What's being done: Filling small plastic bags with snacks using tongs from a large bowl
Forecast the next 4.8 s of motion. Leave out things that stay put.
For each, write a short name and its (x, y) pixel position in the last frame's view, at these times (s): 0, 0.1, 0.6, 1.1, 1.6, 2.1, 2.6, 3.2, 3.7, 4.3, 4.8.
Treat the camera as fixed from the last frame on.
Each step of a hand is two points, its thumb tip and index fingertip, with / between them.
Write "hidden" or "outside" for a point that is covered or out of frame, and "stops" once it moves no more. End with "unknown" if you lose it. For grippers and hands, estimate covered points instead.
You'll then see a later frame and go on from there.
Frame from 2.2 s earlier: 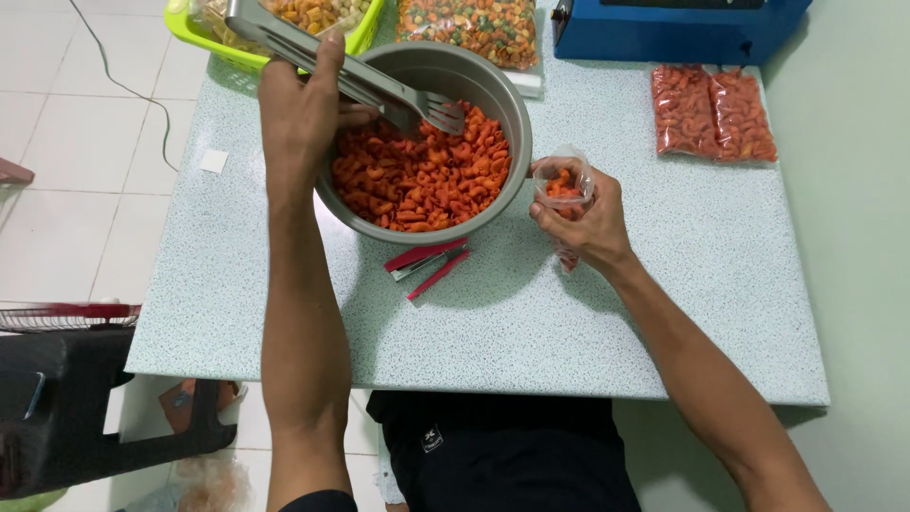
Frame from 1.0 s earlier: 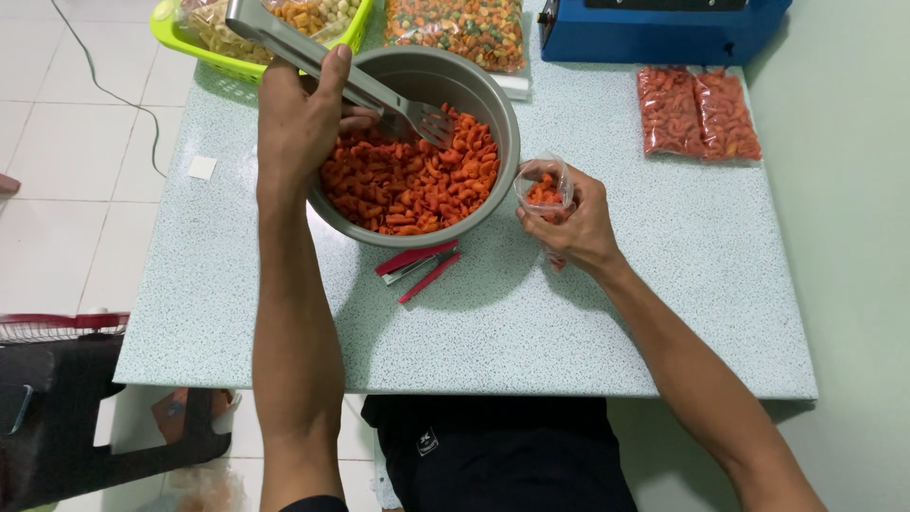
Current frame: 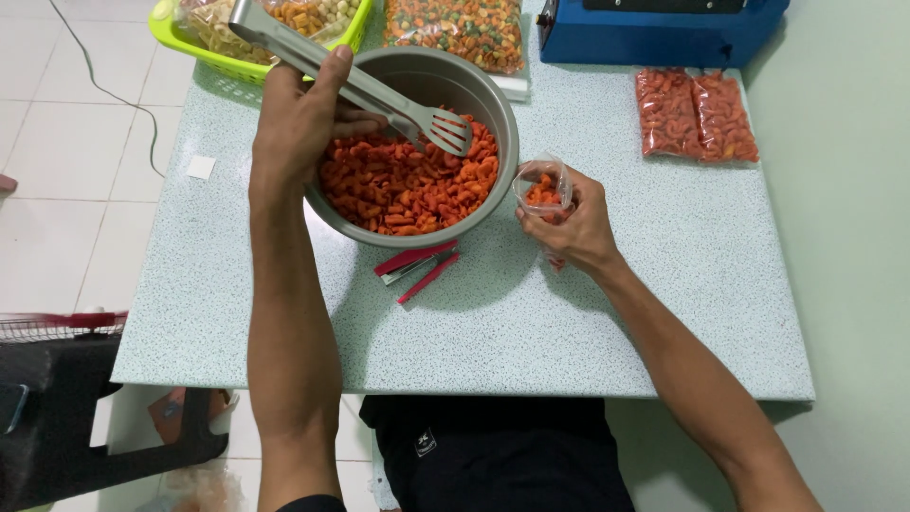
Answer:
metal tongs: (353, 82) (354, 83) (362, 90) (364, 90) (361, 87) (370, 88) (375, 91) (368, 92) (377, 93) (436, 112) (437, 110)
left hand: (348, 53)/(333, 75) (349, 50)/(349, 77) (357, 56)/(357, 84) (361, 58)/(343, 77) (346, 52)/(353, 76) (348, 44)/(349, 75) (356, 51)/(372, 79) (350, 51)/(357, 83) (353, 50)/(368, 80) (418, 69)/(432, 89) (430, 71)/(443, 90)
right hand: (515, 215)/(521, 175) (516, 216)/(522, 176) (517, 216)/(521, 176) (517, 214)/(522, 175) (526, 206)/(532, 183) (513, 221)/(520, 195) (516, 220)/(521, 199) (511, 223)/(516, 203) (509, 224)/(521, 204) (505, 233)/(508, 190) (504, 234)/(511, 201)

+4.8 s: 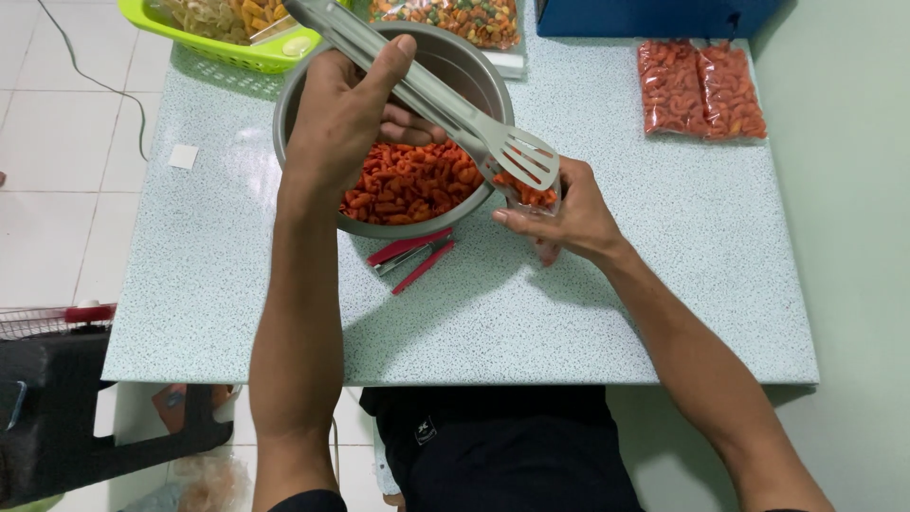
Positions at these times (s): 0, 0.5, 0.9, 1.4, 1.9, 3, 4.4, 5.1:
metal tongs: (424, 90) (444, 92) (454, 100) (419, 77) (464, 101) (331, 54) (345, 77) (361, 84)
left hand: (413, 46)/(430, 67) (452, 54)/(456, 74) (482, 88)/(461, 81) (398, 28)/(414, 59) (464, 70)/(466, 75) (319, 19)/(324, 45) (327, 36)/(332, 61) (338, 38)/(353, 61)
right hand: (499, 221)/(507, 185) (509, 220)/(519, 163) (505, 215)/(505, 167) (505, 212)/(516, 175) (506, 210)/(518, 181) (513, 190)/(518, 150) stops

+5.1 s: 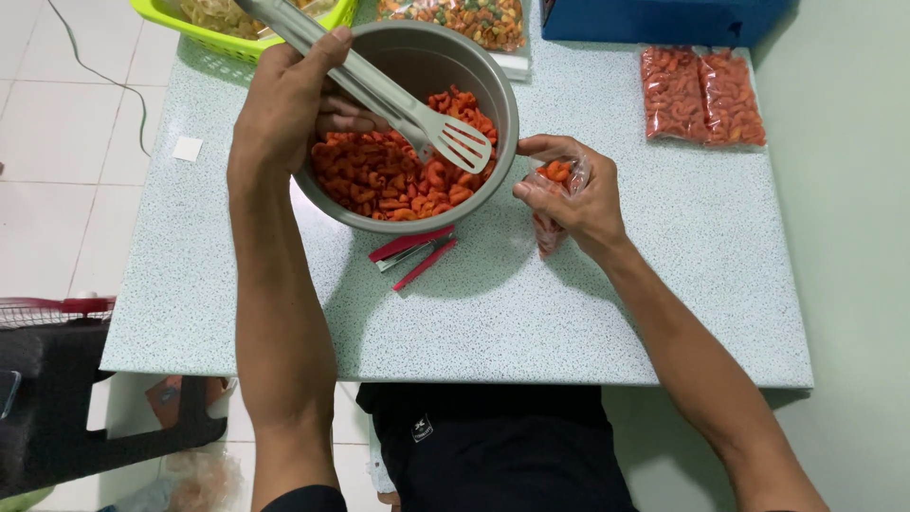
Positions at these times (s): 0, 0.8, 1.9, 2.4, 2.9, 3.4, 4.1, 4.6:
metal tongs: (370, 81) (360, 71) (362, 58) (359, 45) (396, 55) (448, 85) (436, 72) (430, 74)
left hand: (348, 35)/(362, 58) (340, 29)/(343, 67) (337, 15)/(352, 51) (325, 8)/(351, 36) (357, 12)/(389, 53) (444, 52)/(449, 72) (410, 32)/(438, 70) (400, 33)/(416, 52)
right hand: (517, 189)/(523, 149) (514, 192)/(526, 169) (503, 196)/(520, 167) (506, 197)/(520, 166) (505, 203)/(519, 171) (512, 213)/(516, 160) (507, 201)/(523, 142) (506, 201)/(526, 143)

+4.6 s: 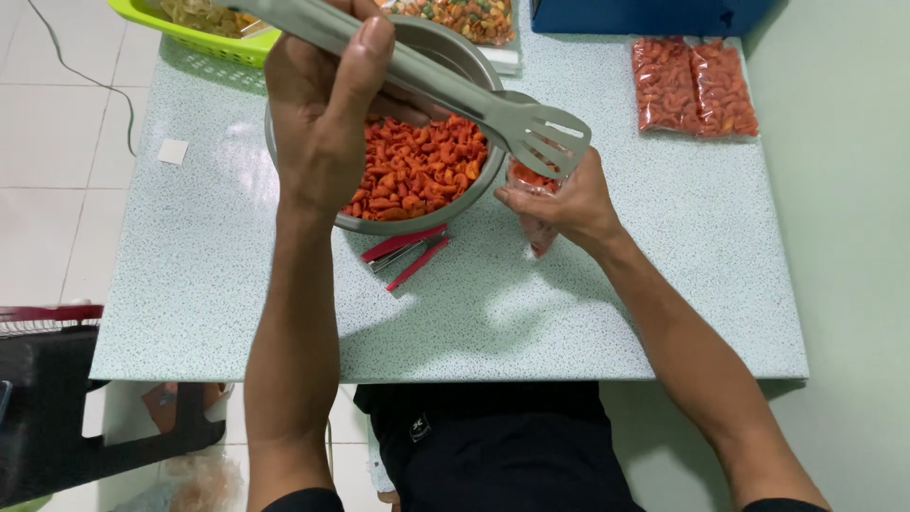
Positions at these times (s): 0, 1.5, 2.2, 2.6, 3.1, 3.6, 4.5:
metal tongs: (415, 68) (341, 47) (346, 59) (350, 66) (352, 69) (360, 72) (351, 64)
left hand: (382, 26)/(401, 46) (315, 12)/(319, 54) (315, 15)/(338, 40) (320, 19)/(348, 50) (332, 25)/(358, 57) (341, 34)/(362, 55) (324, 22)/(346, 50)
right hand: (499, 196)/(518, 138) (494, 186)/(503, 138) (493, 189)/(502, 137) (493, 189)/(500, 138) (495, 187)/(503, 137) (496, 188)/(504, 137) (491, 196)/(507, 157)

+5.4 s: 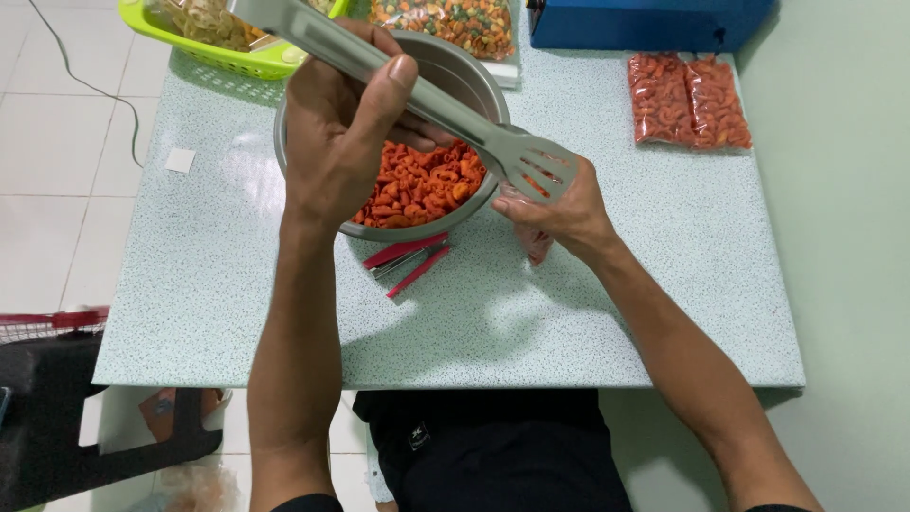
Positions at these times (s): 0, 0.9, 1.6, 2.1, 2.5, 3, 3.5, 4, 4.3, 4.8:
metal tongs: (415, 92) (325, 84) (314, 100) (322, 120) stops
small clear bag of orange snacks: (533, 210) (590, 170) (588, 171) (634, 163) (610, 181) (591, 165) (604, 168) (598, 181) stops
left hand: (408, 63)/(402, 59) (296, 44)/(255, 45) (221, 29)/(215, 53) (615, 241)/(597, 240) (602, 236)/(587, 194) (577, 213)/(576, 209) (600, 204)/(584, 213) (597, 226)/(581, 224) (601, 217)/(593, 220) (599, 205)/(587, 218)
right hand: (495, 206)/(505, 154) (560, 139)/(586, 113) (562, 136)/(586, 114) (618, 114)/(644, 104) (602, 124)/(629, 106) (607, 167)/(584, 114) (597, 186)/(589, 157) (592, 199)/(602, 148) (590, 202)/(605, 135) (593, 195)/(609, 135)

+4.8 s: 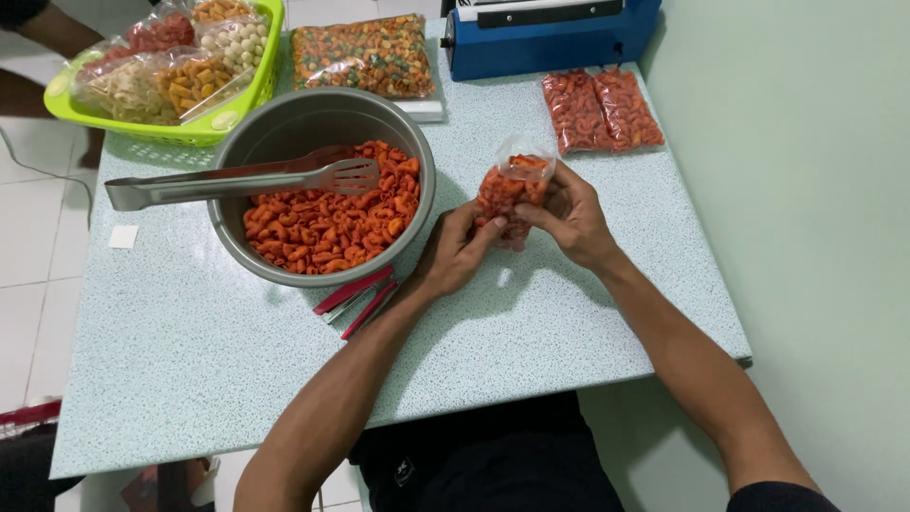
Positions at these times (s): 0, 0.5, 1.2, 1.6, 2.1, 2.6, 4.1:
left hand: (523, 220)/(516, 234) (515, 216)/(505, 217) (502, 211)/(505, 215) (501, 212)/(504, 217) (508, 214)/(502, 221) (500, 220)/(499, 210) (498, 220)/(499, 207)
right hand: (516, 211)/(520, 155) (517, 207)/(514, 167) (519, 201)/(515, 162) (520, 196)/(511, 166) (526, 187)/(515, 187) (525, 188)/(512, 175) (542, 191)/(528, 169)

